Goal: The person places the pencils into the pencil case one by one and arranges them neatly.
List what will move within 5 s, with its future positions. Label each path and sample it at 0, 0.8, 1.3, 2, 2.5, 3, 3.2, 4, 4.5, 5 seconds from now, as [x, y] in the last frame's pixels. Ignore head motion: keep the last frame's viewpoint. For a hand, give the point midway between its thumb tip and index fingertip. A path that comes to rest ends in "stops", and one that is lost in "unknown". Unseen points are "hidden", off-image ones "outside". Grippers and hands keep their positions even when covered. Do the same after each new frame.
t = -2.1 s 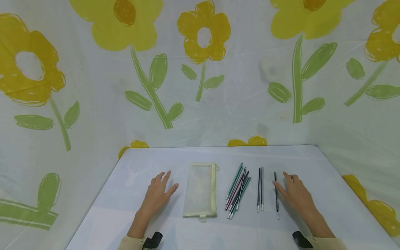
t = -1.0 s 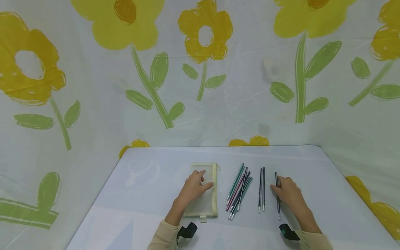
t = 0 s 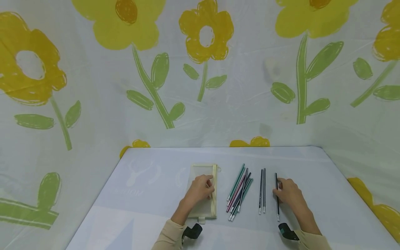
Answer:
black pencil with white eraser: [277, 197] [277, 197] [277, 197] [273, 195] [267, 191] [260, 189] [258, 189] [243, 185] [234, 185] [226, 186]
right hand: [277, 186] [278, 188] [277, 188] [273, 185] [266, 181] [259, 179] [257, 178] [241, 175] [232, 175] [224, 176]

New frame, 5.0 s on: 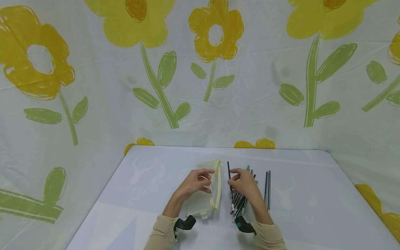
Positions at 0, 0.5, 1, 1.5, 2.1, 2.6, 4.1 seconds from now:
black pencil with white eraser: [231, 187] [225, 189] [223, 187] [223, 187] hidden hidden hidden
right hand: [229, 177] [223, 179] [222, 178] [221, 176] [221, 176] [232, 176] [248, 182]

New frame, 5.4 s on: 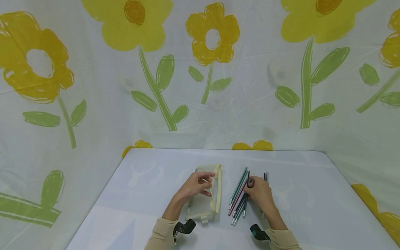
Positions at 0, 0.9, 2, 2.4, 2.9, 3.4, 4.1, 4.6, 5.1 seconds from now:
black pencil with white eraser: [246, 194] [247, 195] [244, 195] [238, 193] [228, 191] [223, 191] [221, 192] [220, 193] hidden
right hand: [247, 185] [247, 185] [244, 184] [238, 182] [228, 180] [223, 179] stops

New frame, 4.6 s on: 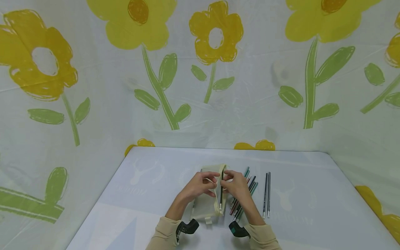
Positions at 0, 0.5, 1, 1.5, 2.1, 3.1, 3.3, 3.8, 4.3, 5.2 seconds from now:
right hand: [221, 178] [222, 177] [227, 176] [248, 178] [268, 182] [272, 187] [272, 188] [272, 188] [272, 188] [264, 184]

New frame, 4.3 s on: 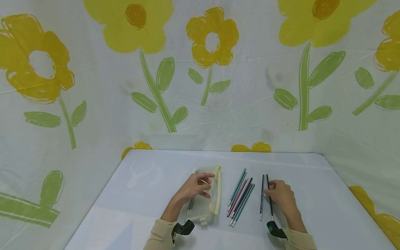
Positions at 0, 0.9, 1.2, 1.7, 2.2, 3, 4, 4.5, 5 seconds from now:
black pencil with white eraser: [270, 199] [262, 196] [256, 197] [245, 199] [230, 198] [220, 194] hidden hidden hidden
right hand: [268, 189] [260, 185] [255, 185] [243, 186] [228, 185] [219, 181] [216, 181] [217, 183] [226, 181]

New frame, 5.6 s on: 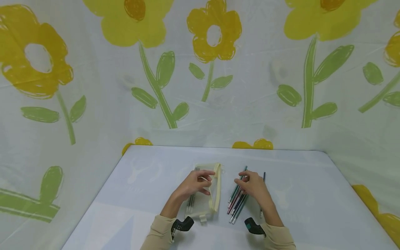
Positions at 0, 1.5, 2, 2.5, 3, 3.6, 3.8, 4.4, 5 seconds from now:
right hand: [237, 179] [264, 186] [264, 187] [265, 187] [265, 187] [265, 186] [265, 186] [263, 185] [255, 182]

